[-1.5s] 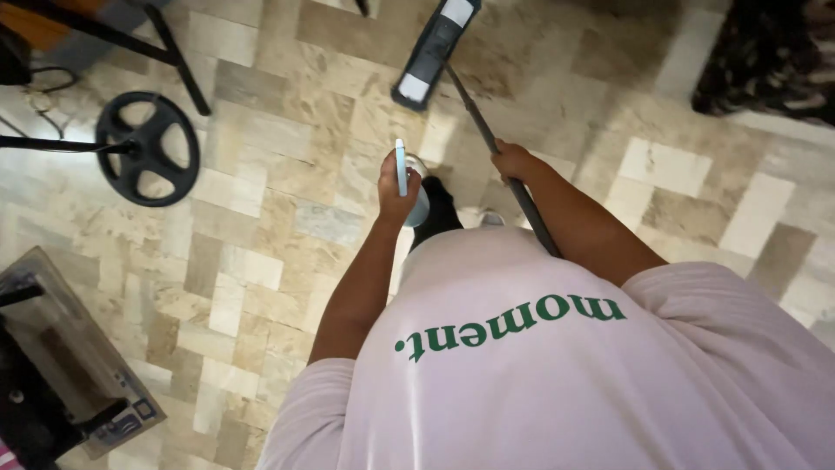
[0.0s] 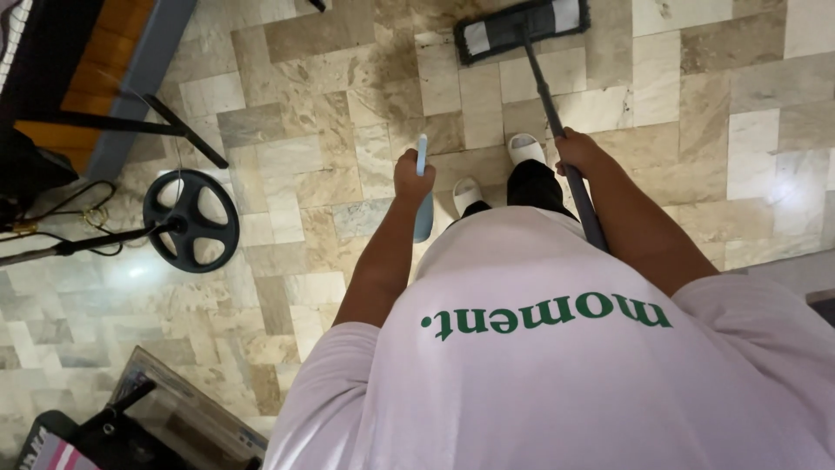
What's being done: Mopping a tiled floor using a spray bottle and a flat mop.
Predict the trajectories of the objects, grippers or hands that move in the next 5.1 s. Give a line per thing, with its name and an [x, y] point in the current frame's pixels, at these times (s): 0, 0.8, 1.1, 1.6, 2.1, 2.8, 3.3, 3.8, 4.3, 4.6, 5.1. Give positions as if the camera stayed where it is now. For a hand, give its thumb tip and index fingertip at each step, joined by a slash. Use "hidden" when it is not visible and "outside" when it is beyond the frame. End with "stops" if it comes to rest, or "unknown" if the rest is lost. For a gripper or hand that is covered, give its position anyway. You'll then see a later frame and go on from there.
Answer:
gray flat mop: [544, 91] [503, 61] [487, 22] [473, 14] [474, 57] [461, 82] [473, 7] [519, 99] [548, 127] [540, 79] outside
light blue spray bottle: [423, 187] [424, 181] [421, 180] [440, 118] [439, 137] [430, 148] [429, 130] [451, 149] [450, 153] [464, 140] [482, 88]
left hand: [428, 169]/[421, 163] [434, 171]/[419, 143] [431, 172]/[416, 147] [450, 114]/[434, 87] [445, 132]/[432, 112] [436, 144]/[425, 118] [437, 129]/[425, 102] [459, 149]/[456, 119] [458, 152]/[459, 125] [474, 141]/[464, 110] [490, 83]/[476, 52]
right hand: [559, 139]/[565, 135] [511, 127]/[521, 114] [495, 99]/[505, 78] [483, 108]/[488, 80] [489, 150]/[491, 147] [482, 180]/[485, 172] [498, 96]/[501, 63] [561, 190]/[555, 178] [572, 206]/[576, 203] [560, 144]/[561, 144] [567, 50]/[569, 39]

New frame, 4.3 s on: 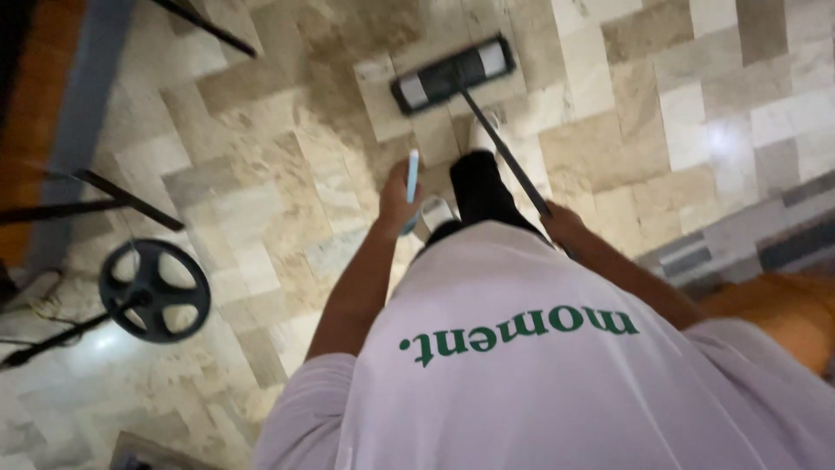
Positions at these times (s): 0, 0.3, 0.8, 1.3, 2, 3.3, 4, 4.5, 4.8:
gray flat mop: [500, 146] [483, 101] [463, 11] outside [538, 128] [602, 17] outside outside outside
light blue spray bottle: [412, 191] [423, 176] [431, 126] [432, 123] [449, 148] [534, 109] [529, 31] outside outside
left hand: [420, 189]/[416, 162] [434, 175]/[418, 147] [438, 120]/[419, 92] [439, 118]/[419, 88] [458, 137]/[456, 120] [544, 94]/[530, 63] [536, 27]/outside outside outside
right hand: [537, 218]/[540, 212] [514, 160]/[515, 158] [503, 71]/[503, 59] [487, 58]/[485, 41] [565, 210]/[570, 197] [614, 47]/[607, 61] outside outside outside

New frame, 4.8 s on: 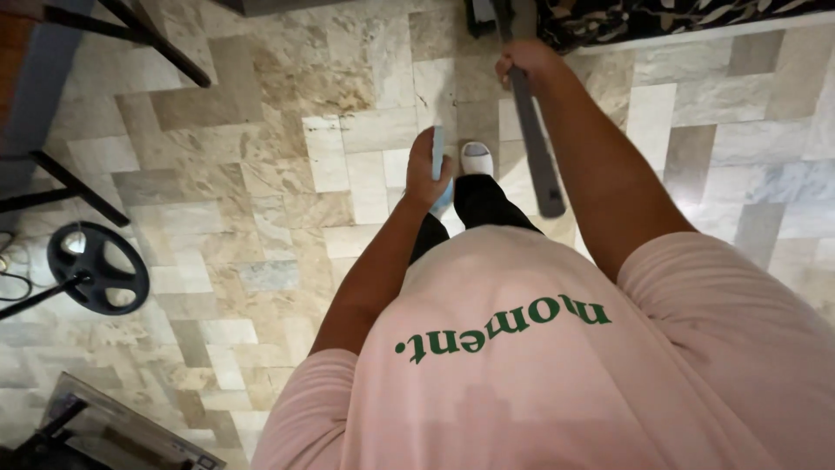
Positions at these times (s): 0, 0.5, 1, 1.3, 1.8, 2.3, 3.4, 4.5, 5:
gray flat mop: [505, 29] [476, 120] [475, 127] [474, 67] [561, 54] [543, 91] [511, 243] [510, 379] [524, 378]
light blue spray bottle: [440, 168] [418, 221] [407, 237] [405, 217] [415, 192] [403, 220] [424, 308] [479, 420] [499, 438]
left hand: [446, 158]/[437, 129] [424, 217]/[420, 186] [417, 230]/[409, 200] [413, 212]/[405, 185] [423, 184]/[413, 155] [410, 211]/[401, 183] [434, 304]/[415, 285] [479, 413]/[465, 402] [497, 434]/[477, 424]
right hand: [504, 53]/[503, 54] [480, 142]/[480, 151] [478, 144]/[478, 153] [471, 69]/[473, 78] [549, 14]/[545, 21] [553, 96]/[551, 106] [537, 287]/[535, 272] [564, 405]/[560, 372] [585, 391]/[577, 367]

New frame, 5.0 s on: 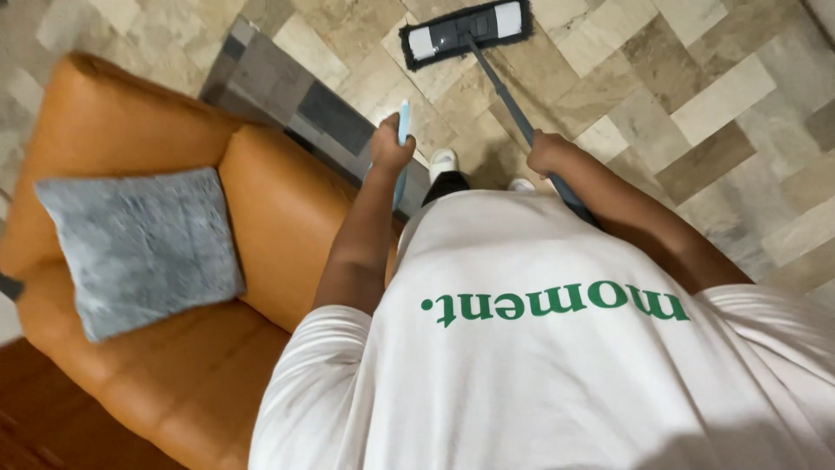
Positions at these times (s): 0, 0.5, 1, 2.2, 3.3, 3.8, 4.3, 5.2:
gray flat mop: [504, 91] [526, 107] [535, 118] [525, 118] [530, 126] stops
light blue spray bottle: [402, 150] [447, 167] [444, 181] [426, 201] [486, 149] [490, 153] [498, 185] [505, 190]
left hand: [409, 138]/[397, 118] [460, 154]/[448, 144] [461, 170]/[449, 161] [452, 185]/[442, 173] [488, 115]/[487, 100] [508, 142]/[488, 114] [511, 169]/[502, 168] [526, 176]/[506, 161]
right hand: [535, 160]/[542, 146] [558, 165]/[560, 149] [575, 174]/[575, 153] [561, 172]/[567, 147] [492, 183]/[500, 125] [490, 169]/[491, 152] [497, 209]/[500, 184] [504, 212]/[503, 188]

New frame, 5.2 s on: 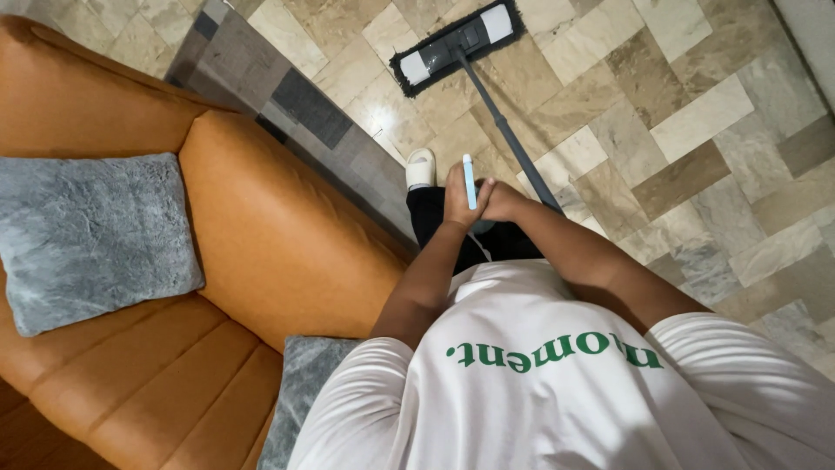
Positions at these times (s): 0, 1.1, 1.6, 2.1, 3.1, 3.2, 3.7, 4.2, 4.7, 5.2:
gray flat mop: [502, 124] [502, 124] [502, 124] [502, 124] [502, 124] [502, 124] [502, 124] [502, 124] [496, 125] [459, 121]
light blue spray bottle: [472, 193] [487, 179] [484, 185] [485, 192] [481, 208] [478, 211] [478, 218] [479, 198] [425, 170] [380, 159]
left hand: [493, 180]/[473, 163] [500, 213]/[480, 179] [494, 220]/[472, 186] [498, 227]/[476, 196] [494, 231]/[474, 203] [495, 234]/[472, 205] [503, 231]/[483, 216] [497, 200]/[476, 178] [439, 160]/[388, 130] [394, 164]/[362, 117]
right hand: [470, 216]/[472, 191] [472, 179]/[481, 163] [469, 188]/[479, 160] [471, 194]/[485, 174] [458, 198]/[476, 169] [454, 204]/[472, 173] [451, 217]/[457, 197] [444, 207]/[449, 166] [533, 195]/[537, 166] [508, 202]/[513, 168]

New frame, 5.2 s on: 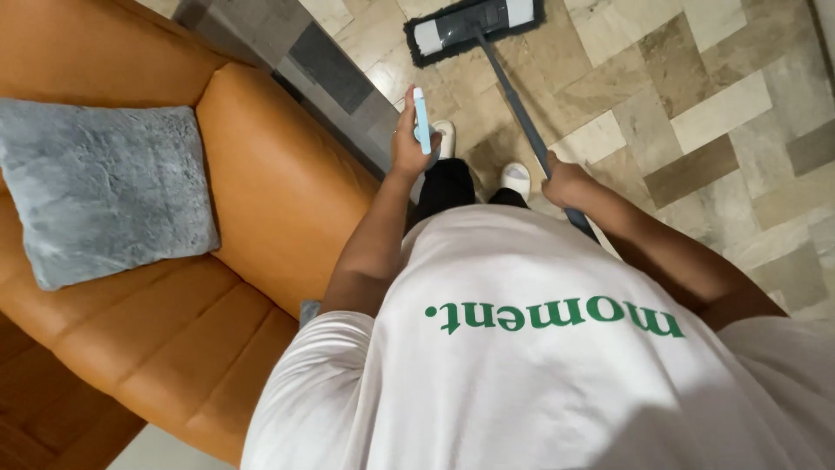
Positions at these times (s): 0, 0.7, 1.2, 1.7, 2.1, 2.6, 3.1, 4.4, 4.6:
gray flat mop: [514, 101] outside outside outside outside outside outside outside outside
light blue spray bottle: [424, 132] [412, 77] outside outside outside outside outside outside outside
left hand: [436, 138]/[411, 88] [421, 90]/[400, 35] outside outside outside outside outside outside outside
right hand: [548, 185]/[553, 151] [516, 75]/[510, 44] outside outside outside outside outside outside outside

